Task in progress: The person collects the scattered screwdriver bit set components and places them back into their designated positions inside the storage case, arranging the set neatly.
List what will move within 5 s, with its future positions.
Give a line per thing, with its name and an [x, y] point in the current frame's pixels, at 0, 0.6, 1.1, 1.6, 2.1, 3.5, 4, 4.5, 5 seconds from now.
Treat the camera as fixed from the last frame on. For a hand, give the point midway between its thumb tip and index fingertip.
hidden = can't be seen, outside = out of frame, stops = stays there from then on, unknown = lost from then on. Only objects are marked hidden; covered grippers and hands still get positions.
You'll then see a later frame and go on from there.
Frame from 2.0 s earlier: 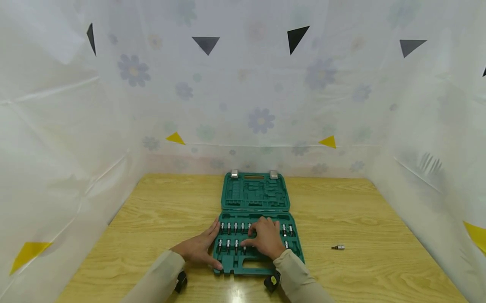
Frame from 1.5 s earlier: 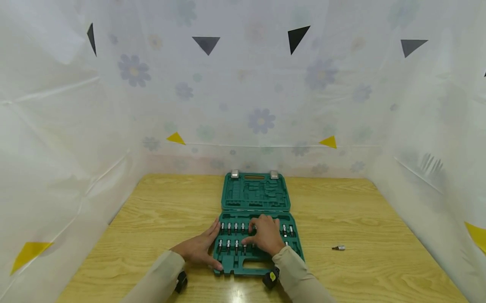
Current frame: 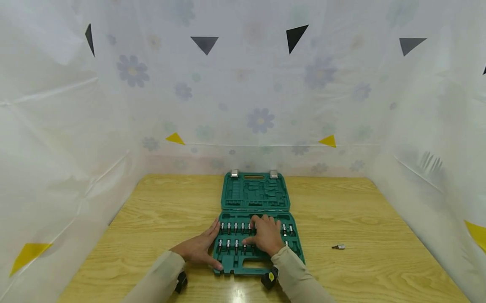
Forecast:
silver socket bit with black tip: [339, 247] [339, 247] [339, 247] [338, 247] [337, 247] [340, 248] [335, 246] [317, 240] [283, 235]
right hand: [249, 237] [249, 235] [275, 226] [325, 235] [343, 250] [346, 250] [341, 248] [319, 240] [288, 239]

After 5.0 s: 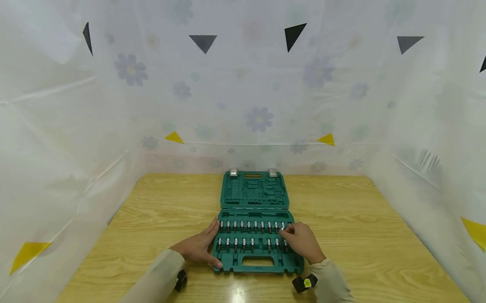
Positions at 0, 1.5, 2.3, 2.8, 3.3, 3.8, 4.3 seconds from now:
silver socket bit with black tip: [282, 233] [260, 244] stops
right hand: [287, 236] [266, 242] stops

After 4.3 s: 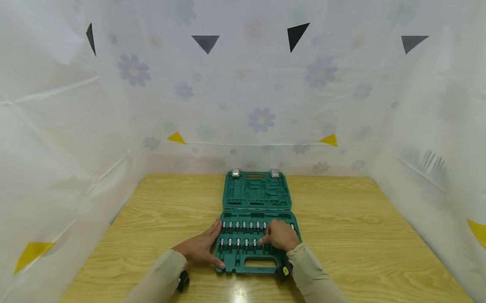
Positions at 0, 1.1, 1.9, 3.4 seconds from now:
right hand: [266, 242] [267, 241] [291, 208] [290, 195]

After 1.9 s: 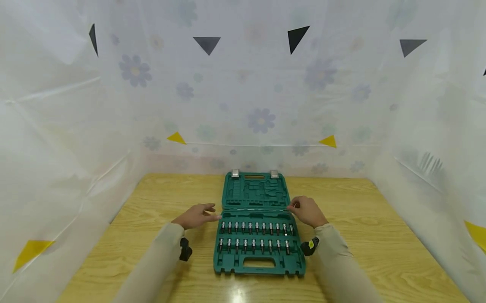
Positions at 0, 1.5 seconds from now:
left hand: [220, 210] [230, 197]
right hand: [290, 209] [289, 196]

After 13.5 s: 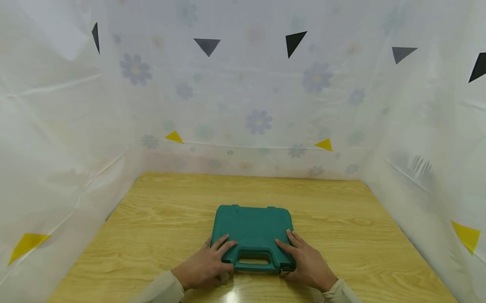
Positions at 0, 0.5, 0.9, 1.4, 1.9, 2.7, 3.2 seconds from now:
left hand: [230, 280] [235, 264] [233, 261] stops

